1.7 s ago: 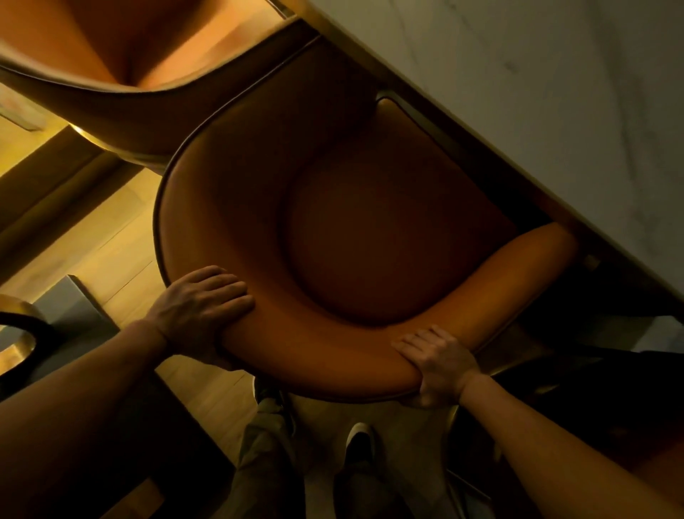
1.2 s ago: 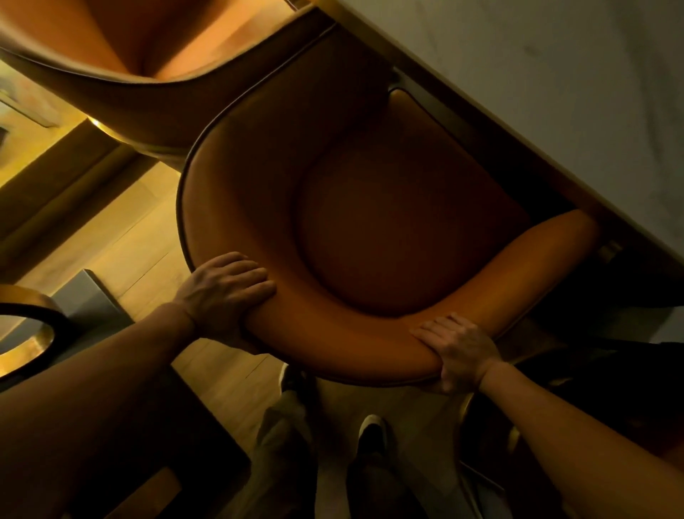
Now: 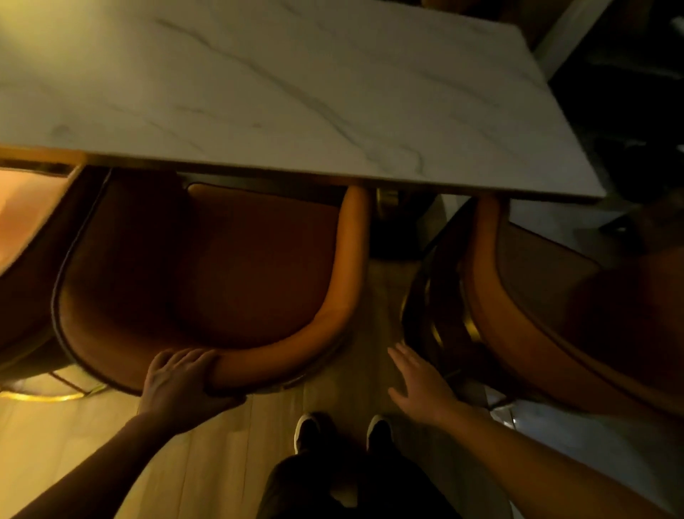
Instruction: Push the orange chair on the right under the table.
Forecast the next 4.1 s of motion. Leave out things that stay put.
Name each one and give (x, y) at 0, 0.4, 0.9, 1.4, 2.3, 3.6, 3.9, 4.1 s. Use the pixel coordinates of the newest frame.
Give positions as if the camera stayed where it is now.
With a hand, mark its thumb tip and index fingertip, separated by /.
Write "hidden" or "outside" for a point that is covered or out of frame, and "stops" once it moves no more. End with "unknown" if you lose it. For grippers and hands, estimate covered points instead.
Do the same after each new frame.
left hand: (245, 401)/(215, 367) (327, 380)/(311, 341) (467, 360)/(462, 339) (576, 381)/(571, 347) (563, 383)/(564, 346) (570, 383)/(562, 352) (572, 380)/(567, 354) (576, 386)/(571, 360)
right hand: (387, 385)/(390, 343) (463, 407)/(480, 369) (570, 399)/(599, 367) (626, 411)/(646, 377) (619, 412)/(606, 366) (617, 406)/(600, 366) (618, 405)/(601, 368) (621, 411)/(603, 372)

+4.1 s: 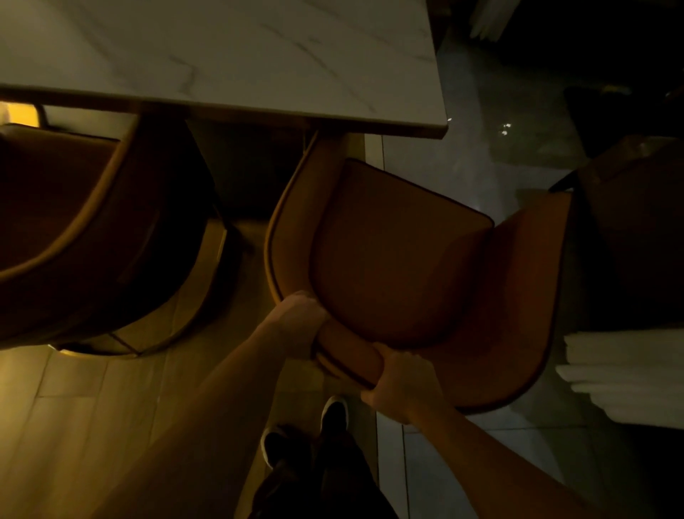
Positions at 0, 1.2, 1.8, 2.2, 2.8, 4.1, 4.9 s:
orange leather tub chair: (411, 278) (350, 294) (325, 294) (327, 294) (334, 285) (333, 285) (340, 276)
left hand: (323, 355)/(333, 323) (317, 430)/(307, 410) (302, 450)/(293, 424) (295, 437)/(290, 420) (301, 427)/(297, 391) (458, 404)/(390, 385) (462, 361)/(420, 381)
right hand: (354, 386)/(366, 339) (364, 455)/(352, 401) (369, 454)/(347, 406) (366, 456)/(347, 388) (364, 460)/(344, 387) (468, 375)/(429, 335) (486, 353)/(439, 325)

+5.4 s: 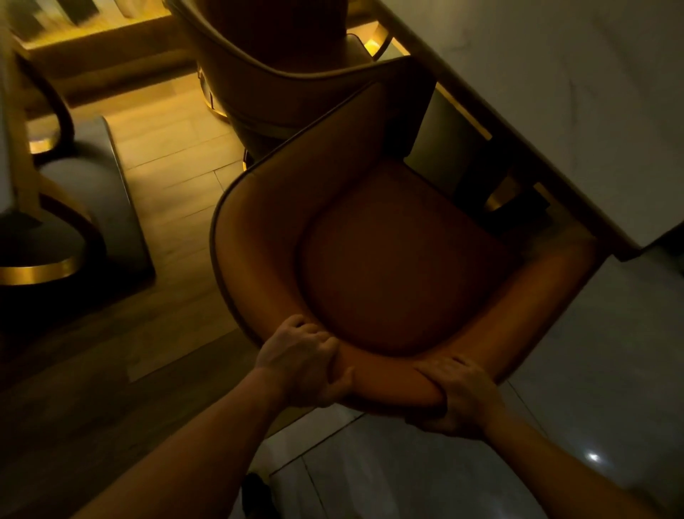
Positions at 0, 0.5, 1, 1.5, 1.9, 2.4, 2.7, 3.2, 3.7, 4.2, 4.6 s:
orange leather tub chair: (390, 262) (376, 251) (367, 242) (371, 254) (372, 236) (374, 230) (375, 214) (383, 212) (397, 211) (411, 209) (420, 212)
left hand: (356, 368)/(325, 360) (297, 330)/(287, 320) (285, 317)/(275, 309) (274, 323)/(262, 314) (276, 287)/(270, 282) (277, 281)/(271, 277) (285, 258)/(278, 256) (298, 257)/(289, 259) (323, 260)/(311, 263) (344, 259)/(329, 262) (361, 264)/(342, 269)
right hand: (408, 417)/(414, 366) (347, 395)/(367, 354) (386, 395)/(393, 340) (362, 411)/(390, 375) (363, 381)/(387, 346) (365, 376)/(388, 342) (372, 352)/(391, 318) (385, 349)/(401, 316) (412, 346)/(424, 315) (430, 346)/(438, 310) (447, 346)/(451, 309)

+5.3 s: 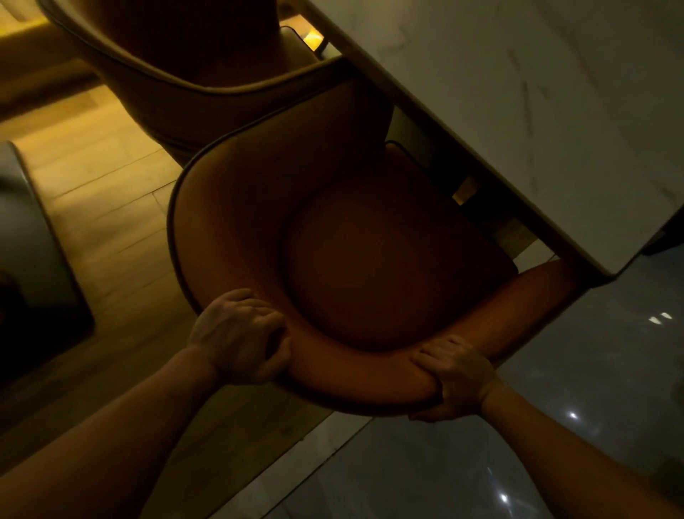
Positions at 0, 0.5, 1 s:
orange leather tub chair: (369, 257) (362, 254) (318, 237)
left hand: (291, 337)/(279, 337) (293, 339)/(275, 342) (274, 345)/(266, 342)
right hand: (409, 412)/(414, 360) (404, 418)/(408, 360) (287, 391)/(301, 343)

